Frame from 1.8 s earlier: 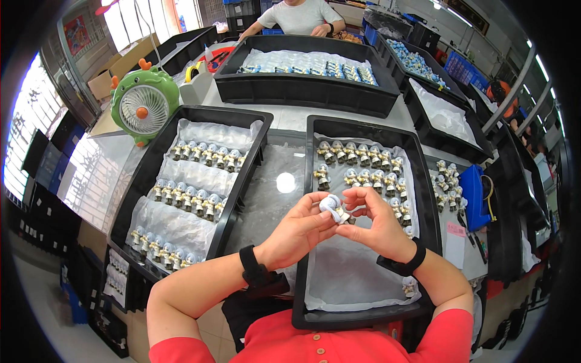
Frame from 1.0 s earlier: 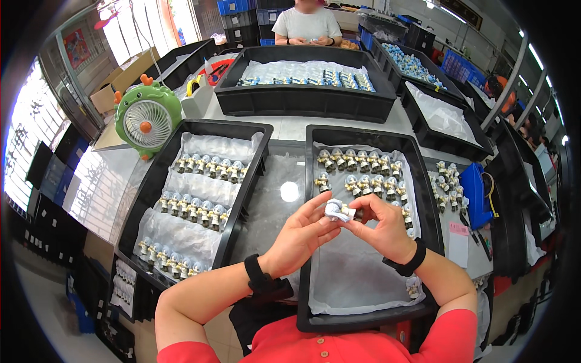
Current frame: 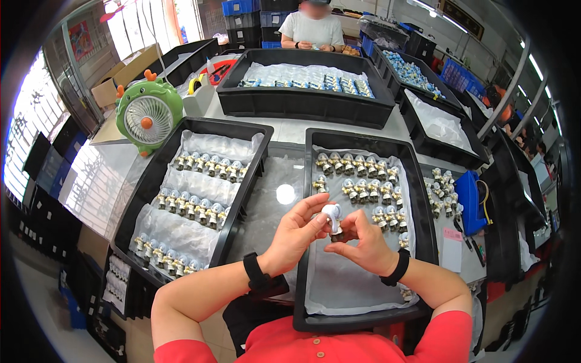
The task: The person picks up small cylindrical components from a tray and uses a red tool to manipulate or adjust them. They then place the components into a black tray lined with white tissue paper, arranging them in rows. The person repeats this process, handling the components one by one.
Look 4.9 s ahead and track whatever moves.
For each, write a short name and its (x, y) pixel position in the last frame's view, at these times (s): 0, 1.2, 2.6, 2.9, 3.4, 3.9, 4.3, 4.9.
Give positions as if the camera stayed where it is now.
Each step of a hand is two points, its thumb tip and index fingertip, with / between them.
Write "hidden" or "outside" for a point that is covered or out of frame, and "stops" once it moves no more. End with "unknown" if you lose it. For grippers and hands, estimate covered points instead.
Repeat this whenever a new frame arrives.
small white-haired figurine: (333, 221) (338, 210) hidden hidden hidden hidden hidden hidden
small white-haired figurine: (379, 219) (379, 219) (379, 219) (379, 219) (379, 220) (352, 216) (345, 222) (340, 224)
left hand: (324, 215)/(327, 196) (322, 212)/(321, 191) (290, 218)/(301, 207) (317, 216)/(329, 205) (325, 223)/(335, 214) (336, 230)/(333, 196) (343, 236)/(341, 199) (340, 230)/(336, 201)
right hand: (328, 250)/(346, 226) (340, 230)/(352, 206) (502, 228)/(502, 228) (529, 219)/(531, 223) (384, 230)/(377, 212) (356, 238)/(353, 196) (346, 243)/(346, 201) (338, 249)/(347, 199)

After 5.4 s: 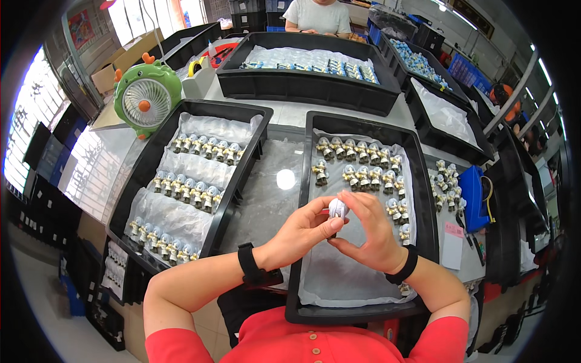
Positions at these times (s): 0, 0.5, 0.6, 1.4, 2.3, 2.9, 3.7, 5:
small white-haired figurine: (336, 216) (334, 218) (333, 218) (331, 210) (330, 207) (338, 197) (334, 208) (221, 114)
left hand: (339, 220)/(347, 201) (327, 204)/(349, 198) (327, 204)/(347, 199) (320, 198)/(335, 186) (320, 198)/(332, 186) (326, 203)/(329, 178) (336, 222)/(335, 180) (235, 121)/(233, 109)
right hand: (336, 237)/(345, 193) (332, 243)/(354, 186) (332, 244)/(355, 185) (340, 232)/(346, 212) (338, 232)/(350, 211) (348, 218)/(353, 192) (343, 223)/(336, 202) (357, 220)/(356, 202)

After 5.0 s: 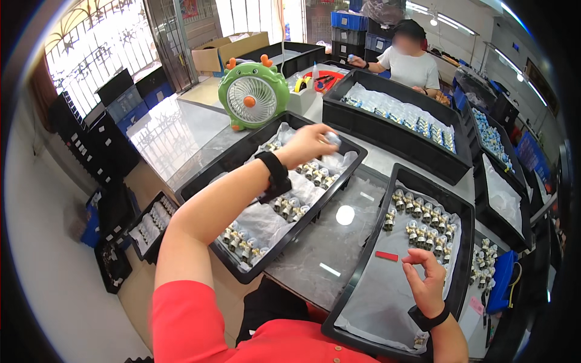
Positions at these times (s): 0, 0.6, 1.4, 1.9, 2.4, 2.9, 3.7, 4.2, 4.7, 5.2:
small white-haired figurine: (330, 142) (286, 131) stops
white tissue paper sheet: (501, 195) (501, 195) (501, 195) (501, 195) (501, 195) (504, 197) (509, 233) (439, 237) (301, 246) (245, 248)
left hand: (335, 151)/(334, 139) (288, 133)/(284, 127) (280, 136)/(281, 128) (284, 132)/(287, 127) (321, 257)/(339, 246) (313, 295)/(325, 286) (440, 276)/(469, 217) (440, 160)/(440, 163) (326, 158)/(321, 156) (232, 190)/(235, 185)
right hand: (407, 266)/(412, 252) (403, 268)/(406, 257) (397, 271)/(399, 262) (398, 262)/(398, 257) (497, 246)/(496, 244) (488, 202)/(489, 202) (542, 224)/(542, 204) (535, 203)/(532, 180) (401, 241)/(411, 193) (332, 210)/(325, 183)

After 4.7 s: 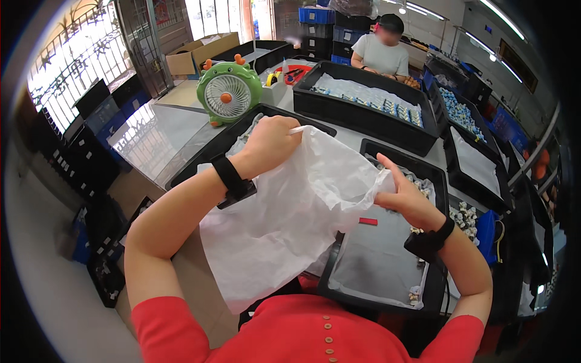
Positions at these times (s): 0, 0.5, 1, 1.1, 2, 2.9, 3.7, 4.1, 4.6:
white tissue paper sheet: (286, 209) (238, 223) (231, 197) (234, 192) (253, 188) (262, 196) (259, 201) (264, 196) (266, 194)
left hand: (299, 133)/(295, 132) (219, 175)/(220, 171) (239, 130)/(232, 138) (241, 129)/(237, 135) (246, 139)/(246, 137) (271, 152)/(273, 140) (281, 159)/(272, 136) (281, 157)/(268, 136) (281, 148)/(270, 132)
right hand: (373, 195)/(379, 159) (310, 180)/(301, 158) (299, 152)/(291, 146) (300, 150)/(291, 146) (323, 161)/(324, 160) (324, 150)/(325, 149) (274, 130)/(267, 127) (276, 116)/(268, 112) (282, 119)/(274, 114)

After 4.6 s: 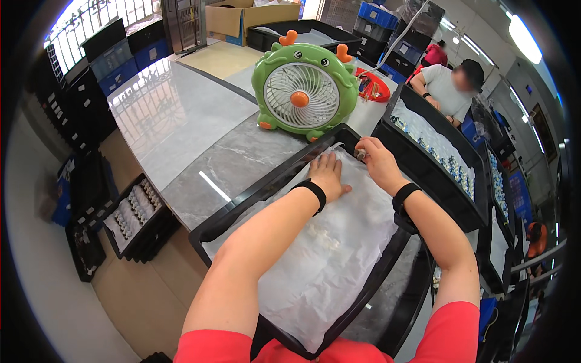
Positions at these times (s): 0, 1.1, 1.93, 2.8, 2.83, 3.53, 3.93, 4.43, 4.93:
small white-haired figurine: (362, 155) (377, 209) (341, 154) (336, 147) stops
white tissue paper sheet: (318, 243) (314, 245) (318, 245) (313, 252) (313, 252) (320, 224) (320, 230) (318, 233) (320, 235)
left hand: (348, 188)/(336, 159) (352, 198)/(344, 162) (355, 213)/(344, 176) (324, 231)/(330, 193) (316, 234)/(324, 197) (257, 281)/(262, 241) (250, 251)/(245, 222) (241, 246)/(253, 223) (238, 221)/(259, 212)
right hand: (366, 157)/(359, 147) (381, 213)/(374, 205) (349, 158)/(342, 153) (343, 161)/(342, 151) (341, 169)/(340, 157) (339, 273)/(340, 270) (339, 295)/(338, 293) (341, 297)/(338, 294) (341, 301)/(336, 297)

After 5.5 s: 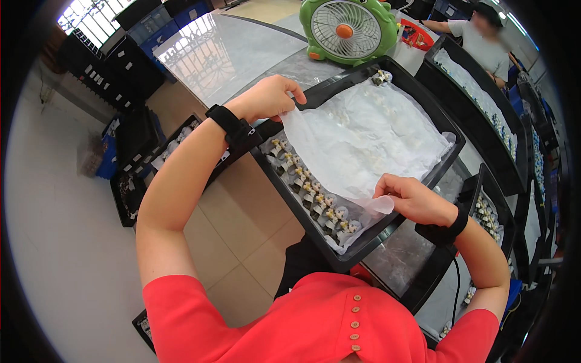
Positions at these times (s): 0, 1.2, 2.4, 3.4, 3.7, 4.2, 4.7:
white tissue paper sheet: (366, 145) (361, 156) (361, 152) (368, 162) (368, 162) (368, 162) (359, 162)
left hand: (288, 107)/(302, 104) (296, 144)/(304, 137) (334, 169)/(348, 137) (374, 163)/(380, 125) (385, 178)/(393, 141) (320, 227)/(323, 205) (322, 224)/(319, 215)
right hand: (382, 200)/(380, 200) (344, 237)/(331, 229) (411, 174)/(414, 158) (433, 305)/(433, 302) outside (452, 322)/(455, 323) (373, 242)/(371, 235)

